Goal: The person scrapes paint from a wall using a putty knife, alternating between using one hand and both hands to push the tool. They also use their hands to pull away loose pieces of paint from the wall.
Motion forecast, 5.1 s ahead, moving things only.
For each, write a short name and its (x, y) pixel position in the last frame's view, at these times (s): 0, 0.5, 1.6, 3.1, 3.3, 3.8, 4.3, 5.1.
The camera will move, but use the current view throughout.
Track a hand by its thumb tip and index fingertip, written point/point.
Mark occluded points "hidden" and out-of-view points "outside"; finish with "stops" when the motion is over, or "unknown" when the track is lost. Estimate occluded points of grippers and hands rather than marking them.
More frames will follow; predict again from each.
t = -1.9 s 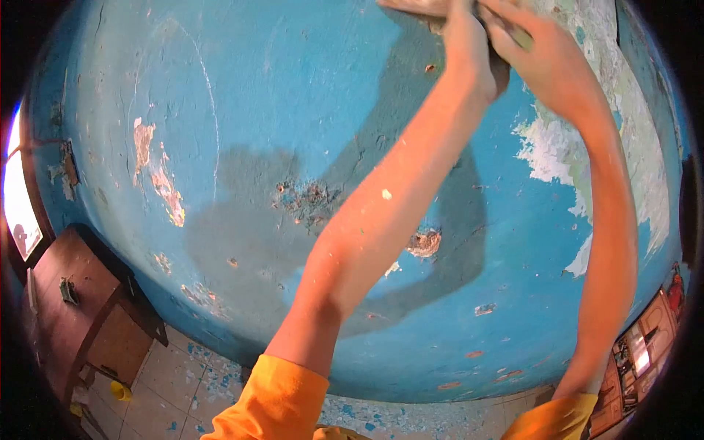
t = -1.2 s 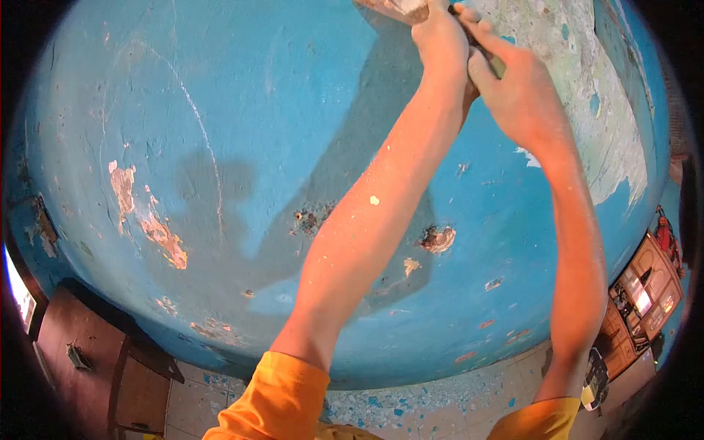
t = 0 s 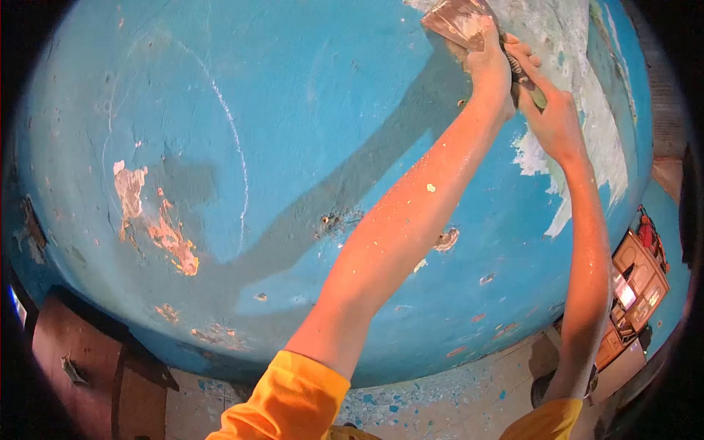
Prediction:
wide metal putty knife: (482, 34) (503, 65) (472, 31) outside (449, 9) (433, 19) (406, 34) (450, 94)
left hand: (470, 11)/(500, 32) (504, 46)/(526, 68) (476, 15)/(517, 40) outside/(450, 1) outside/(486, 14) (428, 7)/(467, 29) (407, 21)/(428, 43) (459, 72)/(465, 105)
right hand: (516, 81)/(507, 46) (530, 115)/(527, 78) (517, 74)/(506, 35) (442, 29)/outside (486, 45)/(472, 7) (464, 61)/(458, 26) (423, 83)/(421, 36) (453, 142)/(475, 106)

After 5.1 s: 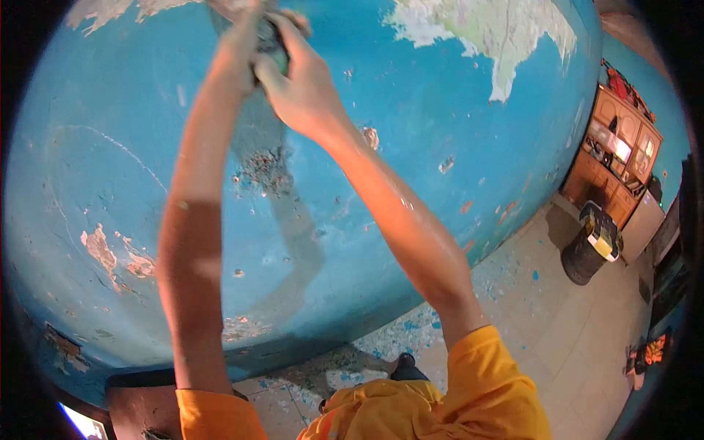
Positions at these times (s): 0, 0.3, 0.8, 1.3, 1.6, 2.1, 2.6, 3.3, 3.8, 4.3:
wide metal putty knife: (255, 20) (392, 102) (476, 108) (494, 115) (495, 136) (499, 126) (499, 133) (505, 115) (502, 118) (506, 107)
left hand: outside/(290, 17) (400, 98)/(409, 119) (479, 111)/(465, 118) (498, 122)/(489, 127) (502, 131)/(498, 140) (503, 123)/(500, 138) (504, 130)/(500, 143) (505, 114)/(508, 130) (506, 116)/(504, 130) (511, 105)/(500, 102)
right hand: (267, 56)/(281, 14) (396, 138)/(402, 114) (480, 130)/(479, 116) (505, 137)/(499, 127) (511, 153)/(504, 142) (510, 147)/(504, 134) (510, 154)/(503, 142) (516, 141)/(512, 127) (511, 145)/(505, 128) (519, 129)/(507, 119)

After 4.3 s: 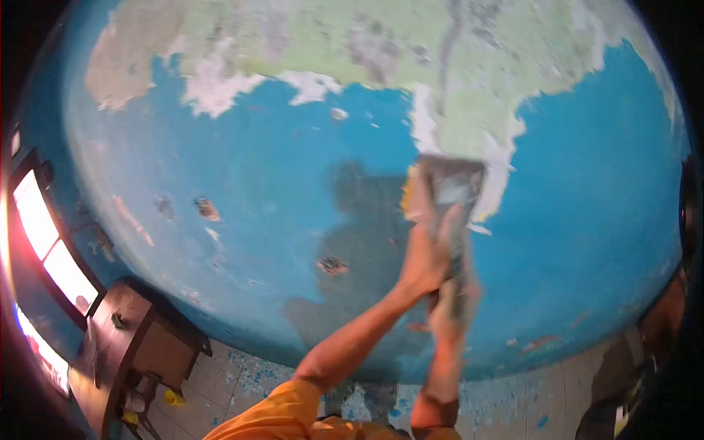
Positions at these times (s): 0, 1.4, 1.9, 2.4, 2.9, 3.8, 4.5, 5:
wide metal putty knife: (452, 202) (485, 194) (454, 231) (475, 241) (489, 217) (503, 228) (478, 273) (495, 232)
left hand: (456, 201)/(449, 189) (484, 211)/(473, 222) (464, 235)/(453, 254) (481, 241)/(475, 262) (494, 217)/(484, 240) (502, 229)/(497, 254) (484, 279)/(482, 297) (487, 257)/(489, 273)
right hand: (457, 261)/(459, 228) (461, 258)/(471, 227) (441, 288)/(453, 257) (470, 283)/(478, 257) (485, 267)/(495, 236) (496, 289)/(505, 252) (483, 309)/(497, 287) (499, 233)/(475, 238)

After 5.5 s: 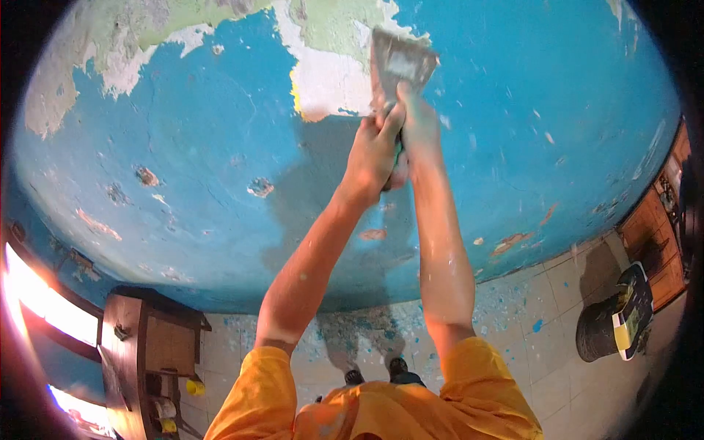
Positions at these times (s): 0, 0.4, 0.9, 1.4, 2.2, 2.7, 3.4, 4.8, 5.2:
wide metal putty knife: (397, 82) (393, 101) (397, 50) (378, 104) (371, 92) (373, 100) (374, 103) (394, 59) (407, 101)
left hand: (396, 107)/(397, 127) (389, 116)/(397, 137) (397, 85)/(406, 104) (373, 123)/(387, 127) (366, 122)/(379, 136) (365, 116)/(371, 134) (371, 116)/(375, 140) (418, 69)/(428, 102) (426, 97)/(435, 132)
right hand: (400, 85)/(380, 105) (394, 98)/(376, 115) (396, 60)/(383, 88) (378, 94)/(371, 123) (372, 93)/(361, 125) (374, 86)/(366, 114) (378, 85)/(373, 116) (419, 112)/(422, 109) (434, 135)/(435, 128)

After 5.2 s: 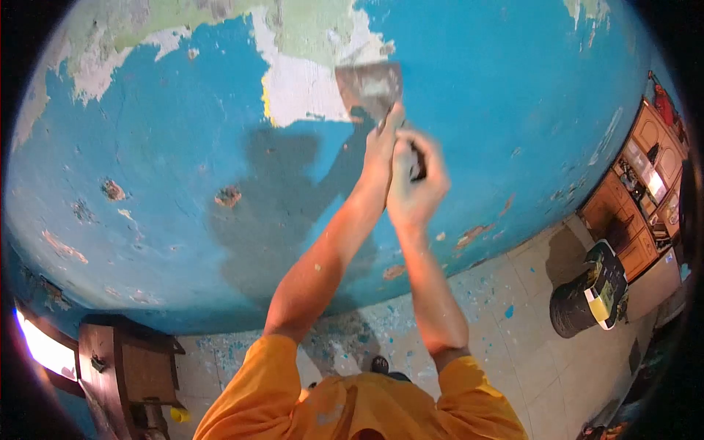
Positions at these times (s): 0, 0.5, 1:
wide metal putty knife: (377, 102) (362, 97) (364, 99)
left hand: (394, 98)/(402, 130) (379, 90)/(391, 122) (369, 103)/(385, 132)
right hand: (403, 131)/(404, 126) (383, 145)/(387, 131) (389, 144)/(380, 146)

